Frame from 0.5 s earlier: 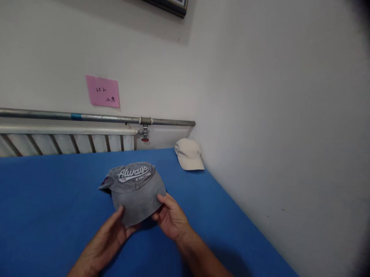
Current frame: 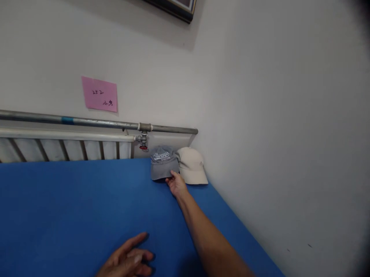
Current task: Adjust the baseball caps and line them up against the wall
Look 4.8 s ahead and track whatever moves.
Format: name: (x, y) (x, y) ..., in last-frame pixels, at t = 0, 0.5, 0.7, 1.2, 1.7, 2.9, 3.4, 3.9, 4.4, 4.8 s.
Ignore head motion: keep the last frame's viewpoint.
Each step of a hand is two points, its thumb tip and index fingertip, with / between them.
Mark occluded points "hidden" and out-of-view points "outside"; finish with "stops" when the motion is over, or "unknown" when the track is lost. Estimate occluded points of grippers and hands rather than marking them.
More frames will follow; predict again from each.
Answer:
white baseball cap with small polo logo: hidden hidden hidden hidden hidden (119, 257) (115, 271) (114, 262) (111, 265) (111, 264)

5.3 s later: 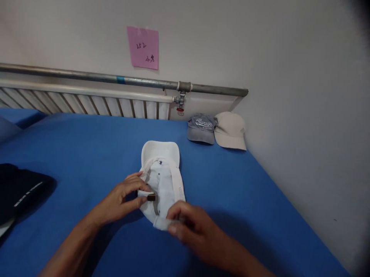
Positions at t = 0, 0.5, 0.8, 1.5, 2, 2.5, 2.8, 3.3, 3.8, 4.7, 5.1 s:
white baseball cap with small polo logo: (161, 185) (156, 186) (157, 188) (158, 190) (158, 190) (158, 191) (158, 192) (159, 194) stops
left hand: (146, 198)/(150, 197) (139, 194)/(140, 194) (138, 195)/(138, 200) (140, 195)/(139, 201) (141, 195)/(137, 203) (145, 194)/(139, 200) (143, 194)/(139, 202) (145, 197)/(140, 203) (143, 194)/(138, 203) (147, 197)/(141, 203) (144, 189)/(146, 192)
right hand: (170, 228)/(170, 227) (157, 193)/(160, 193) (153, 198)/(154, 198) (148, 202)/(149, 201) (146, 202)/(147, 201) (146, 199)/(150, 196) (150, 204)/(150, 196) (149, 205)/(151, 194) (152, 208)/(148, 197) (146, 202)/(147, 198) (151, 205)/(147, 200)

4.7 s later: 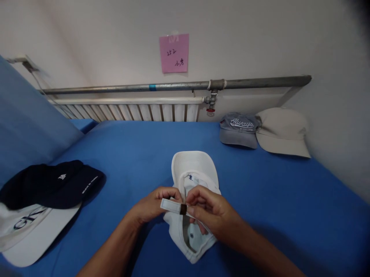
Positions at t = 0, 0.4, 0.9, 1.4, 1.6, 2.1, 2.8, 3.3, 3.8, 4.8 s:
white baseball cap with small polo logo: (194, 203) (195, 203) (194, 204) (192, 204) (192, 206) (191, 207) (192, 206) (190, 208) (185, 214) (181, 220)
left hand: (184, 204)/(177, 209) (181, 196)/(182, 199) (173, 183)/(180, 196) (182, 203)/(173, 209) (181, 201)/(173, 208) (179, 197)/(177, 203) (180, 198)/(180, 203) (177, 195)/(181, 200) (171, 227)/(172, 224) (180, 209)/(186, 202)
right hand: (185, 211)/(186, 206) (189, 214)/(185, 208) (192, 210)/(191, 205) (186, 215)/(184, 208) (186, 212)/(186, 204) (185, 214)/(190, 207) (188, 213)/(192, 206) (194, 211)/(200, 206) (193, 222)/(193, 215) (191, 237)/(182, 207)

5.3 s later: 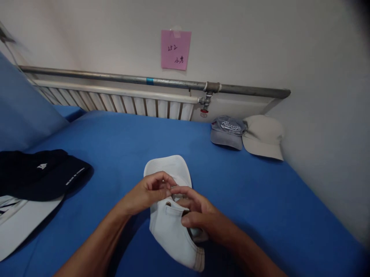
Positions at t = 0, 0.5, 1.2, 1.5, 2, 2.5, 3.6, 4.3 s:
white baseball cap with small polo logo: (172, 209) (172, 207) (171, 197) (170, 195) (173, 194) (173, 193) (174, 194) (177, 197)
left hand: (174, 192)/(175, 188) (173, 203)/(164, 212) (175, 198)/(175, 195) (175, 200)/(173, 197) (185, 200)/(184, 198) (186, 199)/(185, 200) (183, 197)/(179, 194) (179, 200)/(178, 186)
right hand: (182, 223)/(170, 194) (181, 221)/(180, 210) (184, 204)/(179, 199) (183, 208)/(183, 207) (190, 201)/(192, 204) (189, 201)/(189, 207) (189, 197)/(186, 193) (189, 204)/(188, 203)

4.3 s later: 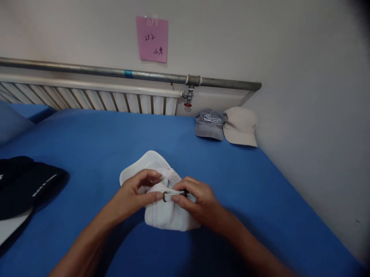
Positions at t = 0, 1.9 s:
white baseball cap with small polo logo: (161, 192) (175, 202)
left hand: (162, 194)/(162, 180) (165, 168)/(172, 158)
right hand: (173, 196)/(172, 195) (203, 167)/(202, 169)

